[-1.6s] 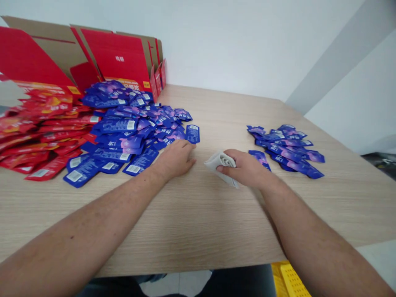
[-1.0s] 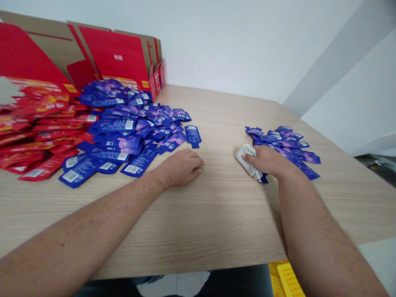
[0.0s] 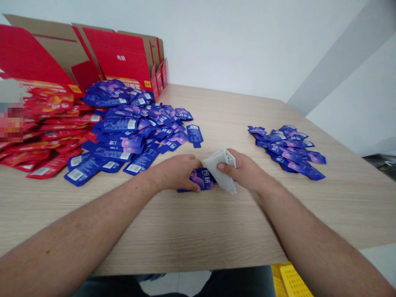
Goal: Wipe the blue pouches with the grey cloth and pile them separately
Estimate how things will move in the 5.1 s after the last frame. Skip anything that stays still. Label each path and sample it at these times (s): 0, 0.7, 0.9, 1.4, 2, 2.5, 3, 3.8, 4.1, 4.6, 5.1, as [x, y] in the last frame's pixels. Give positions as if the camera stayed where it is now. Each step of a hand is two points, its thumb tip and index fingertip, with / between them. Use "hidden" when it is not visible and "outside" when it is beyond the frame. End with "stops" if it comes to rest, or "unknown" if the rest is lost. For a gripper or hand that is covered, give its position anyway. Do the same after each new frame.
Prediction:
folded grey cloth: [222, 168] [230, 157] [224, 162] [229, 156] [219, 160] [217, 163] [211, 168] [223, 157] [226, 154] [202, 185] [207, 180]
blue pouch: [199, 180] [202, 169] [202, 166] [211, 173] [209, 173] [205, 170] [198, 168] [204, 174] [205, 179] [201, 165] [200, 160]
left hand: [199, 189]/[204, 171] [199, 160]/[205, 159] [199, 158]/[205, 155] [205, 162]/[204, 167] [205, 161]/[202, 160] [202, 157]/[198, 156] [198, 153]/[194, 154] [205, 158]/[201, 160] [208, 162]/[203, 165] [200, 156]/[198, 158] [203, 153]/[206, 155]
right hand: [216, 164]/[218, 162] [225, 153]/[227, 153] [219, 155]/[218, 155] [225, 153]/[227, 151] [219, 163]/[217, 157] [217, 169]/[215, 162] [214, 174]/[208, 167] [220, 162]/[219, 156] [220, 158]/[222, 154] [208, 189]/[198, 182] [207, 187]/[202, 178]

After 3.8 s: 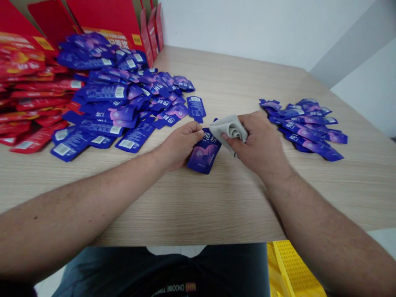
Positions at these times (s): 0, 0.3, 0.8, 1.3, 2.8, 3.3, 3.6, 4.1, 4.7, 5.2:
folded grey cloth: [228, 132] [232, 128] [202, 163] [208, 158] [221, 143] [218, 148] [225, 143] [230, 136] [217, 149] [226, 140]
blue pouch: [205, 151] [206, 156] [202, 140] [201, 134] [210, 139] [207, 131] [202, 129] [203, 134] stops
left hand: [206, 134]/[201, 135] [209, 138]/[204, 141] [201, 131]/[198, 133] [205, 127]/[207, 129] [203, 132]/[200, 132] [201, 132]/[200, 128] [200, 132]/[197, 129] [198, 128]/[200, 126] [197, 131]/[193, 128] [200, 133]/[203, 132]
right hand: [224, 138]/[223, 131] [225, 134]/[227, 129] [209, 168]/[197, 160] [208, 166]/[203, 156] [222, 150]/[214, 142] [221, 156]/[212, 148] [219, 151]/[218, 144] [223, 144]/[222, 135] [218, 155]/[212, 147] [222, 143]/[224, 139]

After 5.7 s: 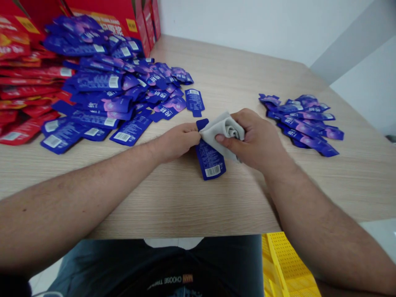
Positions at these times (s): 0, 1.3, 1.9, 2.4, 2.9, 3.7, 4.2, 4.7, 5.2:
folded grey cloth: [223, 133] [228, 134] [219, 143] [220, 142] [277, 107] [281, 128] [281, 127] [282, 127] [288, 127]
blue pouch: [210, 155] [194, 136] [168, 103] [163, 102] [158, 101] stops
left hand: [201, 142]/[203, 138] [195, 120]/[196, 117] [154, 87]/[151, 79] [173, 104]/[180, 100] [185, 119]/[191, 119] [186, 127]/[193, 127] [187, 128]/[194, 128] stops
right hand: [220, 136]/[222, 129] [219, 138]/[222, 132] [216, 146]/[221, 143] [217, 144]/[221, 141] [274, 102]/[275, 104] [278, 122]/[285, 122] [278, 122]/[285, 123] [279, 122]/[288, 124] [283, 118]/[295, 126]

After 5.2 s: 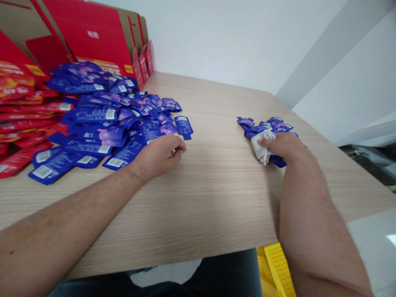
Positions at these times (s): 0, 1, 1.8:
folded grey cloth: [263, 145] [201, 180] [191, 188]
blue pouch: [278, 160] [190, 154] [184, 168]
left hand: [177, 151]/[183, 152] [189, 145]/[188, 151] [189, 147]/[185, 156]
right hand: [257, 138]/[268, 144] [197, 179]/[196, 170] [199, 185]/[187, 182]

